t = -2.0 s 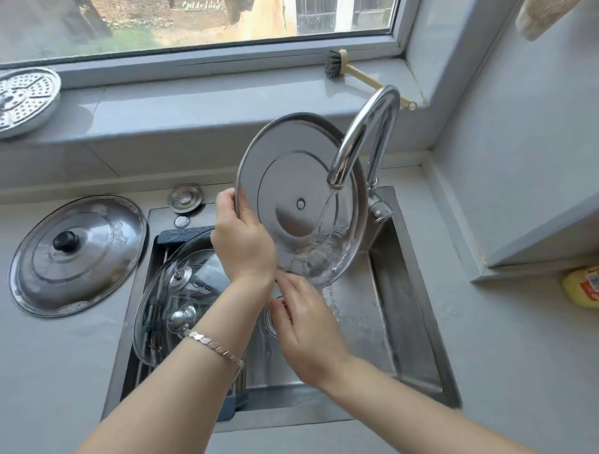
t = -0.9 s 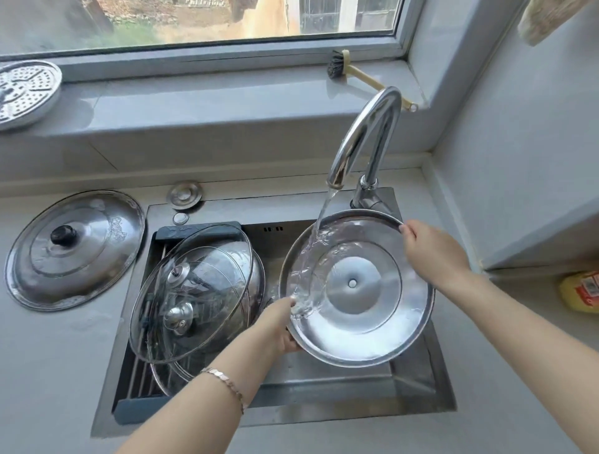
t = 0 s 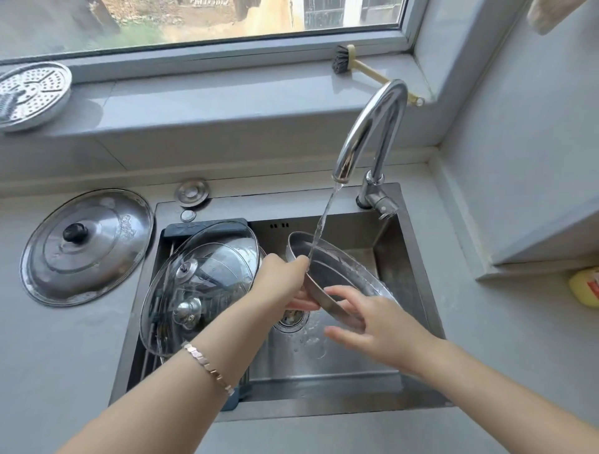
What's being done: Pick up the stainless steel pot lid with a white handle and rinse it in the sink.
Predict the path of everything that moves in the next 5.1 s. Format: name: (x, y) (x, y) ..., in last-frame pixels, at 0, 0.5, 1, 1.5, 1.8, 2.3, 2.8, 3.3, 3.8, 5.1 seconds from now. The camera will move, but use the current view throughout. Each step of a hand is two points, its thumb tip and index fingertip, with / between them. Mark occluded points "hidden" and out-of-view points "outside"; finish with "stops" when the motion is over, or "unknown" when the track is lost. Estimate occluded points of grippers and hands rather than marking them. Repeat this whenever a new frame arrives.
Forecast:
stainless steel lid with white knob: (343, 279) (356, 283) (285, 254) (325, 239) (355, 259) (320, 266) (314, 294) (332, 305) (332, 327) (184, 331)
left hand: (307, 266)/(309, 278) (273, 255)/(298, 271) (239, 199)/(254, 217) (235, 230)/(240, 241) (292, 207)/(301, 238) (334, 214)/(320, 244) (304, 227)/(294, 254) (262, 267)/(271, 288) (224, 334)/(235, 324) (76, 329)/(88, 321)
right hand: (323, 325)/(318, 288) (426, 250)/(399, 251) (337, 257)/(312, 266) (398, 189)/(389, 213) (423, 254)/(403, 266) (379, 225)/(371, 229) (330, 261)/(330, 250) (349, 280)/(351, 280) (347, 303)/(361, 328) (116, 330)/(147, 306)

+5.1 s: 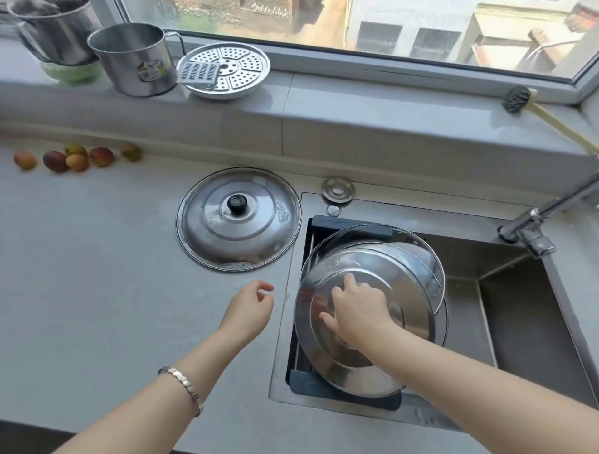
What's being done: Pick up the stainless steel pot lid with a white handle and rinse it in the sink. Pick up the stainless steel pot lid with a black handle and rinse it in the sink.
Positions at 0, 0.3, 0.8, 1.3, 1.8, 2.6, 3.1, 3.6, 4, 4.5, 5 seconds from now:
stainless steel lid with black knob: (239, 218) (239, 218) (235, 221) (361, 234) (500, 301) (503, 289) (510, 288) (512, 288) (531, 302) (529, 297) (538, 306)
chrome faucet handle: (540, 248) (540, 248) (540, 248) (540, 248) (540, 248) (543, 245) (543, 247) (556, 241) (562, 248) stops
left hand: (267, 296)/(273, 290) (248, 221)/(247, 204) (243, 204)/(238, 198) (365, 234)/(365, 202) (471, 206)/(428, 223) (453, 219)/(464, 249) (461, 213)/(470, 244) (463, 213)/(472, 244) (481, 224)/(491, 255) (477, 223)/(489, 257) (496, 225)/(498, 258)
right hand: (318, 305)/(336, 289) (322, 223)/(329, 224) (351, 224)/(348, 230) (465, 213)/(431, 224) (589, 305)/(540, 310) (532, 241)/(526, 253) (549, 253)/(534, 262) (539, 243)/(551, 242) (498, 224)/(491, 205) (520, 271)/(490, 230) (505, 224)/(496, 210)

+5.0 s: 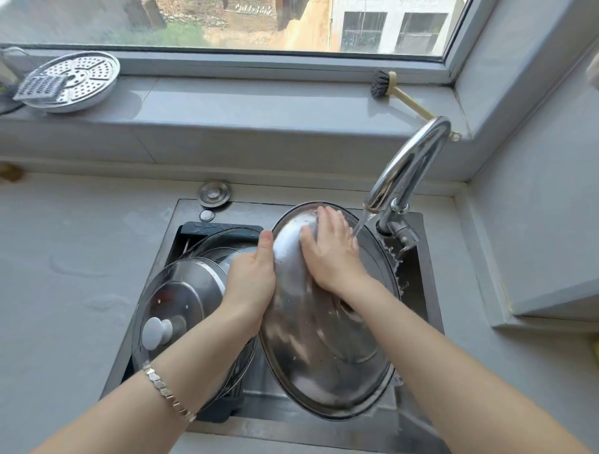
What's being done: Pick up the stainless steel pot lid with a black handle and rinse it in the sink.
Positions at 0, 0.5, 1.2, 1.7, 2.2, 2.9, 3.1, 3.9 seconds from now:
stainless steel lid with black knob: (329, 309) (334, 313) (334, 293) (308, 257) (307, 266) (325, 318) (326, 315) (393, 335)
left hand: (266, 227)/(276, 262) (276, 233)/(286, 269) (270, 220)/(286, 258) (224, 206)/(244, 245) (221, 216)/(245, 255) (249, 229)/(265, 268) (252, 230)/(265, 269) (340, 257)/(353, 281)
right hand: (303, 223)/(320, 206) (305, 223)/(328, 209) (280, 231)/(290, 204) (329, 294)/(361, 266) (322, 280)/(358, 254) (332, 230)/(314, 215) (343, 239)/(340, 220) (409, 313)/(391, 299)

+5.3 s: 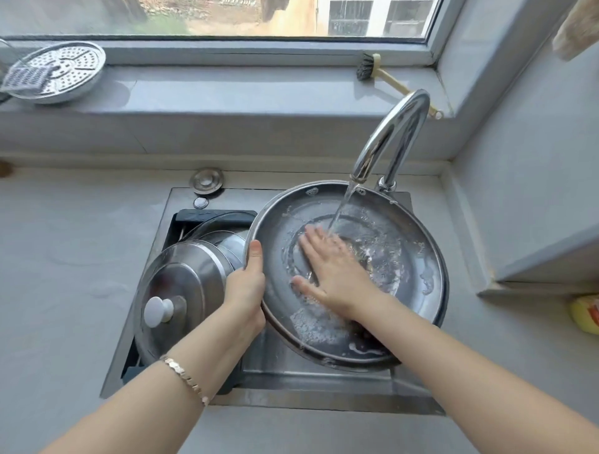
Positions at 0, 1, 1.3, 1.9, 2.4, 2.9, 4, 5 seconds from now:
stainless steel lid with black knob: (348, 274) (290, 236) (294, 210) (280, 213) (325, 273) (350, 306) (315, 296) (370, 311)
left hand: (256, 237)/(271, 260) (226, 190)/(232, 227) (221, 195)/(233, 234) (203, 209)/(224, 239) (247, 235)/(255, 263) (267, 251)/(274, 277) (259, 238)/(247, 273) (278, 290)/(296, 311)
right hand: (288, 277)/(298, 229) (335, 280)/(358, 254) (266, 311)/(271, 261) (312, 291)/(315, 247) (312, 282)/(330, 240) (301, 254)/(308, 215) (350, 254)/(365, 249) (427, 246)/(433, 263)

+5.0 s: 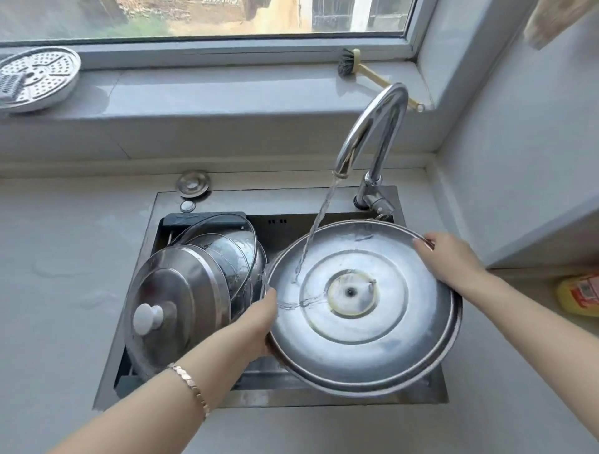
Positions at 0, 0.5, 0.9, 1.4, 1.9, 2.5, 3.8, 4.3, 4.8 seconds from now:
stainless steel lid with black knob: (360, 305) (347, 291) (322, 263) (317, 294) (391, 283) (275, 272) (293, 257) (286, 274) (327, 284)
left hand: (268, 290)/(288, 310) (271, 283)/(280, 289) (273, 229)/(269, 236) (290, 239)/(288, 245) (290, 255)/(289, 274) (214, 186)/(226, 218) (228, 199)/(232, 238) (248, 199)/(237, 229) (287, 196)/(300, 238)
right hand: (413, 239)/(420, 254) (414, 260)/(414, 264) (382, 269)/(383, 271) (289, 285)/(287, 253) (440, 221)/(429, 224) (338, 279)/(325, 283) (377, 258)/(382, 249) (347, 222)/(365, 210) (339, 262)/(335, 263)

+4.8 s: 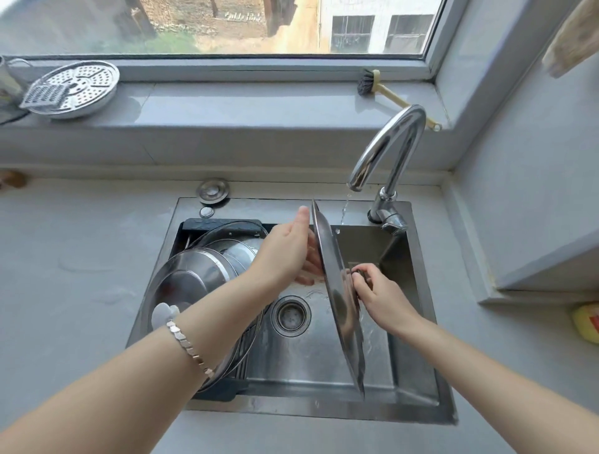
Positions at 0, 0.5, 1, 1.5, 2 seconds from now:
stainless steel lid with black knob: (339, 295) (341, 310) (255, 319) (195, 258) (199, 274)
left hand: (305, 208)/(316, 248) (264, 281)/(271, 281) (151, 288)/(155, 283) (96, 289)/(110, 280) (97, 296)/(111, 288)
right hand: (351, 273)/(348, 275) (349, 276)/(344, 283) (232, 258)/(243, 250) (158, 238)/(176, 231) (180, 247)/(195, 240)

